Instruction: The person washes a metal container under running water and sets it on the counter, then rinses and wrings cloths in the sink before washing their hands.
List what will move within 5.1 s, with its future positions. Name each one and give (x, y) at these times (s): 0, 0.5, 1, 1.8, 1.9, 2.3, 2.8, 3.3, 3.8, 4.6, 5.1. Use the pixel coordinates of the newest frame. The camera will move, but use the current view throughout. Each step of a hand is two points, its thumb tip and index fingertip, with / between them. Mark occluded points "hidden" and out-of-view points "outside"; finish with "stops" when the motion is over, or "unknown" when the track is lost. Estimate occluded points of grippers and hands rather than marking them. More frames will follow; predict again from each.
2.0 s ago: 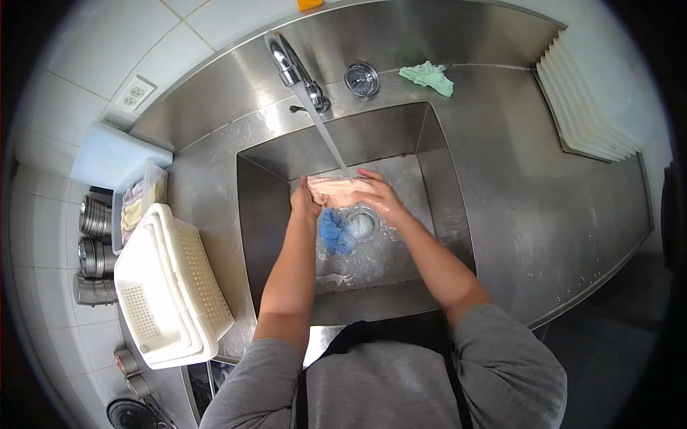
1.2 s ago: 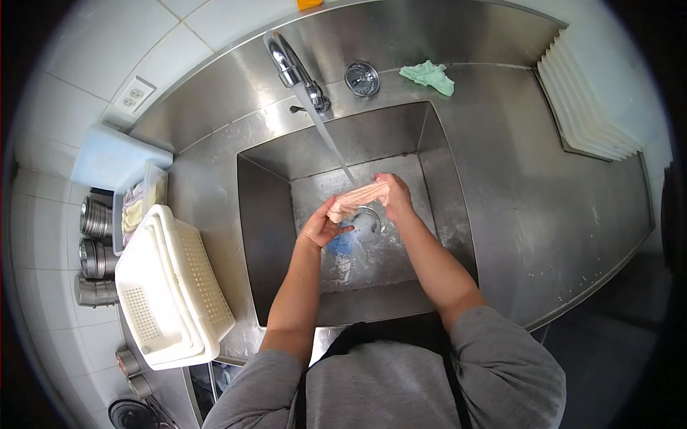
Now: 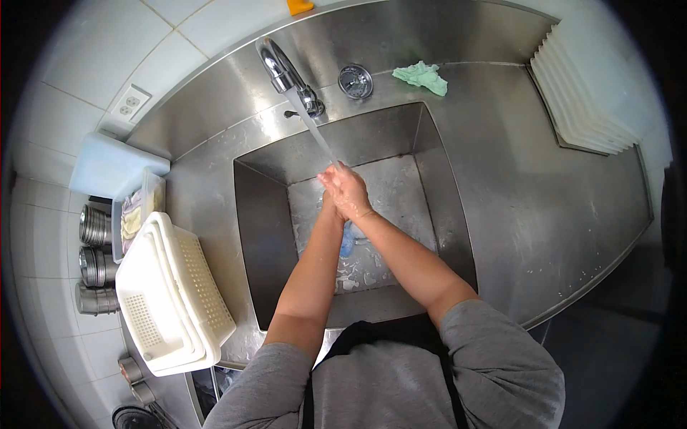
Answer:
pink cloth: hidden (351, 182) (351, 194) (352, 202) (356, 198) (347, 203) (357, 196) (356, 195) (356, 194) (362, 225) (391, 135)
left hand: (330, 172)/(344, 173) (343, 164)/(351, 165) (337, 176)/(337, 177) (351, 198)/(351, 199) (348, 187)/(351, 189) (337, 185)/(346, 186) (366, 168)/(371, 171) (329, 154)/(338, 161) (339, 178)/(353, 178) (372, 197)/(377, 193) (397, 175)/(396, 189)
right hand: (323, 177)/(330, 173) (352, 184)/(356, 169) (356, 185)/(351, 180) (354, 179)/(358, 181) (360, 178)/(362, 184) (345, 186)/(341, 189) (349, 194)/(341, 190) (340, 193)/(350, 184) (359, 175)/(357, 168) (348, 219)/(346, 217) (364, 212)/(365, 203)

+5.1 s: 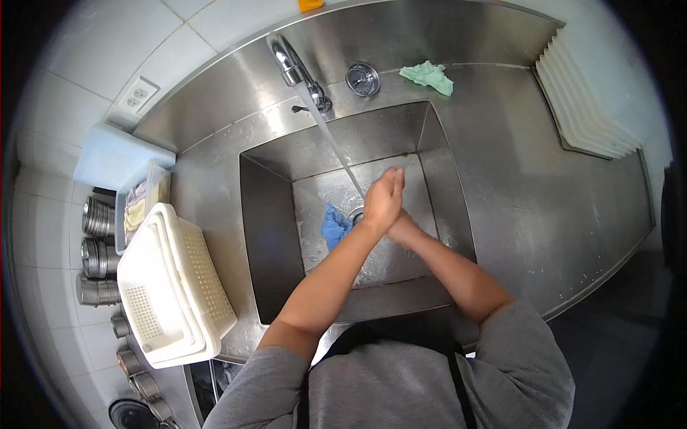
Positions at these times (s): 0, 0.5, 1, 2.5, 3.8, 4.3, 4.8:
pink cloth: (398, 131) (422, 58) (427, 62) stops
blue cloth: (335, 226) (335, 226) (327, 230) (283, 256) (302, 206) (316, 201) (329, 195)
left hand: (402, 172)/(401, 186) (362, 206)/(361, 172) (313, 252)/(308, 242) (336, 162)/(333, 163) (352, 164)/(350, 154) (347, 153)/(345, 154) (343, 155)/(346, 152)
right hand: (369, 209)/(370, 200) (426, 90)/(437, 60) (337, 232)/(339, 233) (347, 166)/(339, 154) (343, 182)/(338, 180) (339, 193)/(345, 180) (345, 172)/(349, 165)

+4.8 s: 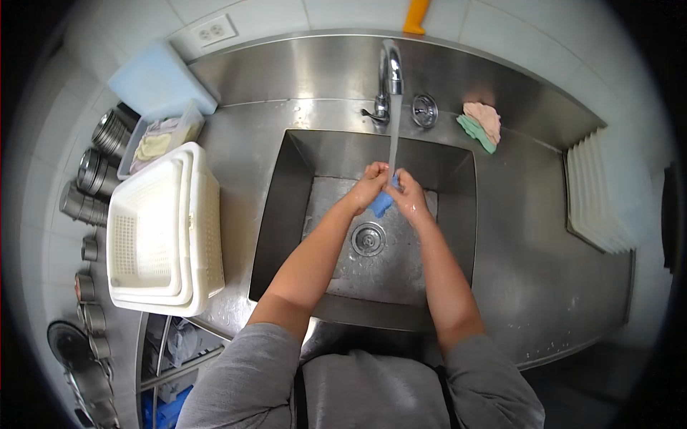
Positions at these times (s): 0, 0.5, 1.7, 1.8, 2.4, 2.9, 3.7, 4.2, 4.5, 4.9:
blue cloth: (383, 199) (391, 192) (355, 201) (360, 193) (377, 205) (390, 202) (382, 197) (392, 174) (377, 203) (390, 196)
left hand: (389, 170)/(391, 169) (388, 193)/(383, 188) (357, 185)/(373, 183) (359, 186)/(375, 186) (370, 180)/(376, 184) (390, 203)/(389, 195) (380, 174)/(381, 174) (408, 156)/(402, 166) (390, 167)/(383, 179) (385, 187)/(386, 183)
right hand: (385, 185)/(390, 181) (399, 183)/(406, 184) (342, 200)/(357, 199) (350, 192)/(363, 190) (377, 183)/(381, 184) (388, 186)/(392, 190) (387, 175)/(388, 172) (372, 194)/(372, 191) (368, 206)/(377, 200) (397, 195)/(403, 190)

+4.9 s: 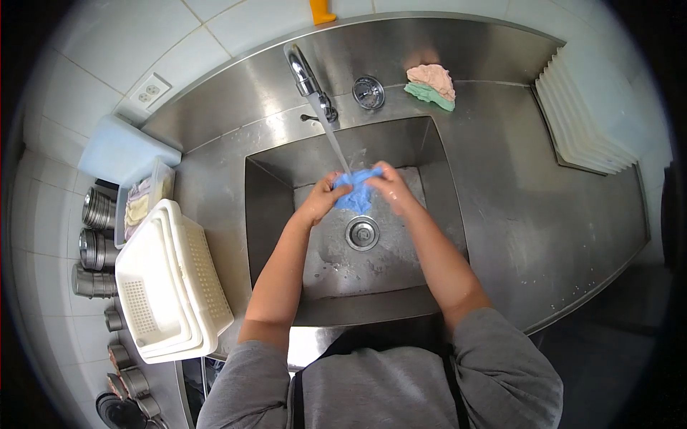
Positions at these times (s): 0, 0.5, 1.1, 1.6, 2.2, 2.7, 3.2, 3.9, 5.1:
blue cloth: (356, 189) (362, 187) (346, 189) (355, 208) (359, 186) (352, 194) (353, 195) (354, 196) (358, 179)
left hand: (347, 182)/(349, 178) (370, 208)/(370, 193) (347, 175)/(352, 178) (342, 181)/(363, 187) (374, 175)/(372, 161) (345, 155)/(349, 164) (348, 199)/(348, 192) (343, 187)/(343, 181) (367, 163)/(364, 162)
right hand: (363, 186)/(368, 179) (360, 179)/(359, 178) (364, 178)/(366, 179) (341, 185)/(344, 189) (343, 202)/(341, 201) (346, 200)/(352, 192) (367, 179)/(368, 177) (370, 169)/(364, 171) (342, 202)/(343, 202)

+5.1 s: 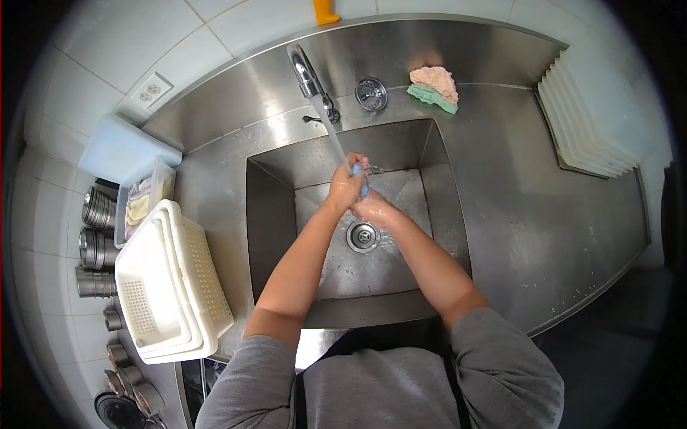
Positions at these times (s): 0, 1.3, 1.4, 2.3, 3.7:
blue cloth: (361, 181) (362, 196) (359, 195) (349, 177) hidden
left hand: (370, 165)/(366, 165) (372, 177)/(372, 168) (372, 175)/(374, 166) (326, 144)/(343, 151) (318, 201)/(320, 209)
right hand: (344, 205)/(345, 205) (367, 188)/(356, 179) (358, 194)/(348, 184) (349, 199)/(355, 180) (320, 251)/(328, 243)

